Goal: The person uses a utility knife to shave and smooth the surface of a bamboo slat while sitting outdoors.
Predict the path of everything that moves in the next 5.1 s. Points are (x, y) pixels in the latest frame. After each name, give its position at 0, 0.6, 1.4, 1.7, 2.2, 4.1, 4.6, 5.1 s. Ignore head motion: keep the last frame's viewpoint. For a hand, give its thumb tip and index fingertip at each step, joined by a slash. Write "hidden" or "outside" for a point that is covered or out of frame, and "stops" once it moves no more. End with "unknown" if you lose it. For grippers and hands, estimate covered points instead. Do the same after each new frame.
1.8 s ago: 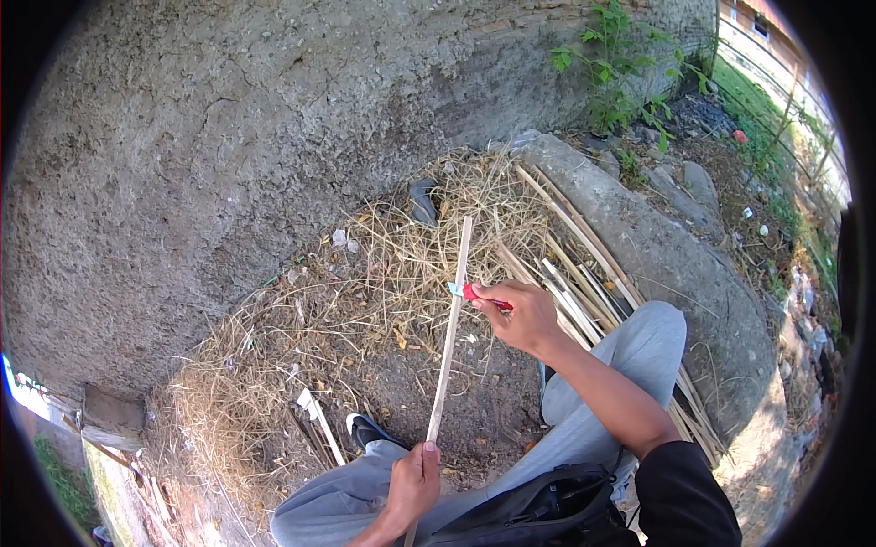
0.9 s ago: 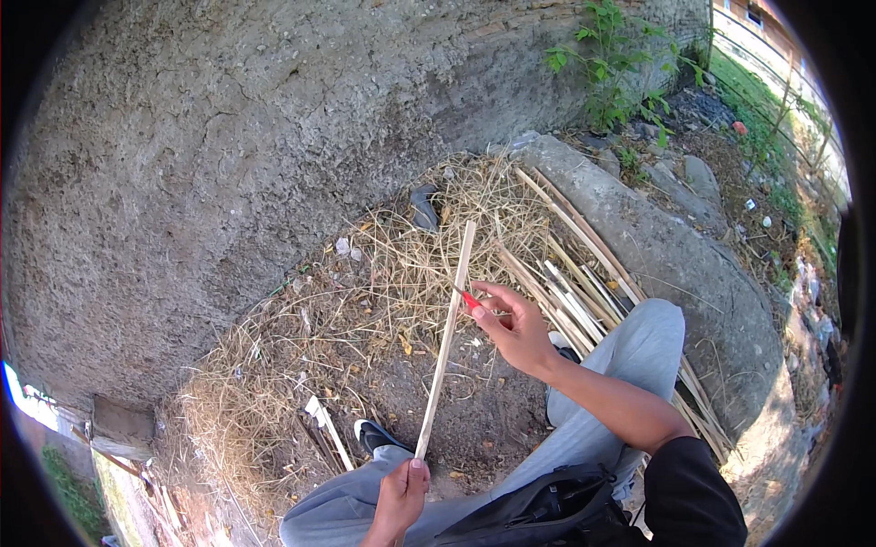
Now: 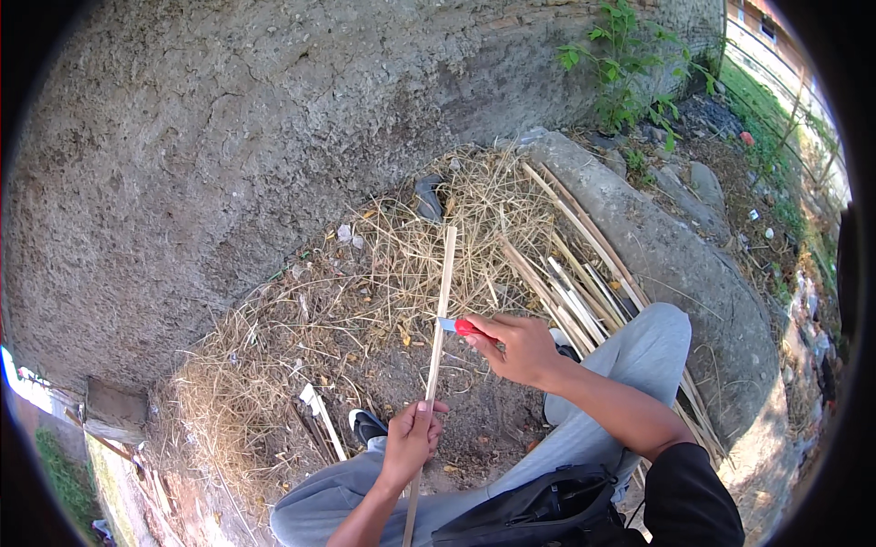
long pale bamboo slat: (431, 390) (427, 397) (445, 412) (428, 404) (432, 404) (439, 406) (435, 407) (428, 407)
red utility knife: (474, 330) (464, 327) (501, 277) (500, 291) (468, 334) (483, 293) (544, 249) (492, 296)
left hand: (427, 403)/(445, 411) (424, 416)/(437, 433) (436, 442)/(442, 460) (424, 429)/(427, 439) (431, 432)/(431, 438) (434, 438)/(434, 437) (427, 446)/(425, 450) (425, 432)/(426, 440)
right hand: (470, 341)/(466, 316) (461, 339)/(459, 315) (505, 279)/(505, 260) (495, 299)/(495, 280) (466, 343)/(463, 321) (481, 303)/(480, 282) (538, 255)/(542, 248) (488, 301)/(488, 286)

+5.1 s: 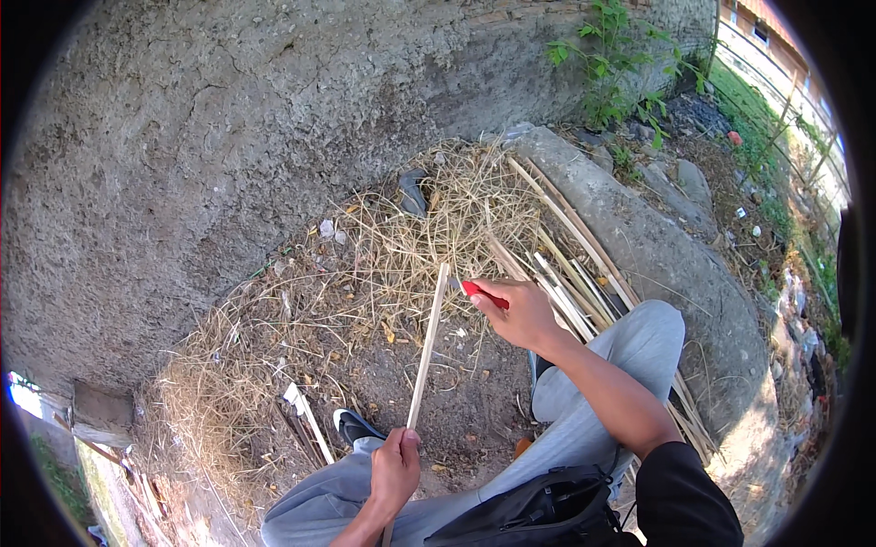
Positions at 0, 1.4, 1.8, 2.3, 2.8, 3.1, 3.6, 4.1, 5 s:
red utility knife: (479, 293) (498, 284) (457, 345) (454, 335) (526, 248) (474, 307) (463, 313) (456, 316) (516, 255)
left hand: (412, 433)/(413, 441) (423, 436)/(426, 450) (420, 432)/(423, 445) (418, 437)/(421, 453) (419, 449)/(419, 463) (406, 431)/(411, 445) (417, 437)/(417, 449) (412, 444)/(415, 453) (407, 454)/(410, 466)
right hand: (475, 298)/(475, 283) (491, 290)/(492, 273) (457, 356)/(453, 333) (455, 343)/(451, 323) (520, 253)/(523, 243) (469, 316)/(469, 295) (461, 324)/(459, 301) (454, 325)/(454, 306) (506, 271)/(506, 266)

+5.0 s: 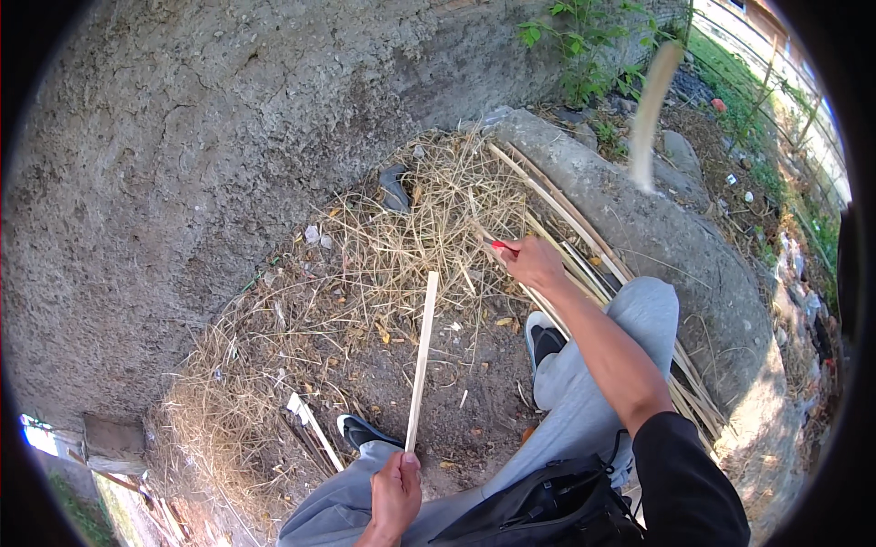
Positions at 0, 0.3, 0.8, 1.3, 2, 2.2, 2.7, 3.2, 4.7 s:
red utility knife: (501, 246) (465, 280) (455, 279) (459, 293) (462, 297) (464, 297) (462, 299) (460, 301) (425, 403)
left hand: (408, 458)/(413, 470) (399, 442)/(405, 457) (403, 440)/(414, 457) (416, 442)/(423, 453) (422, 446)/(423, 442) (423, 450)/(419, 435) (431, 453)/(418, 433) (434, 453)/(420, 434) (404, 417)/(421, 419)
right hand: (492, 263)/(491, 258) (463, 286)/(464, 279) (454, 280)/(447, 283) (437, 309)/(443, 313) (436, 323)/(438, 312) (438, 325)/(437, 309) (443, 326)/(433, 300) (441, 321)/(429, 304) (430, 412)/(423, 402)

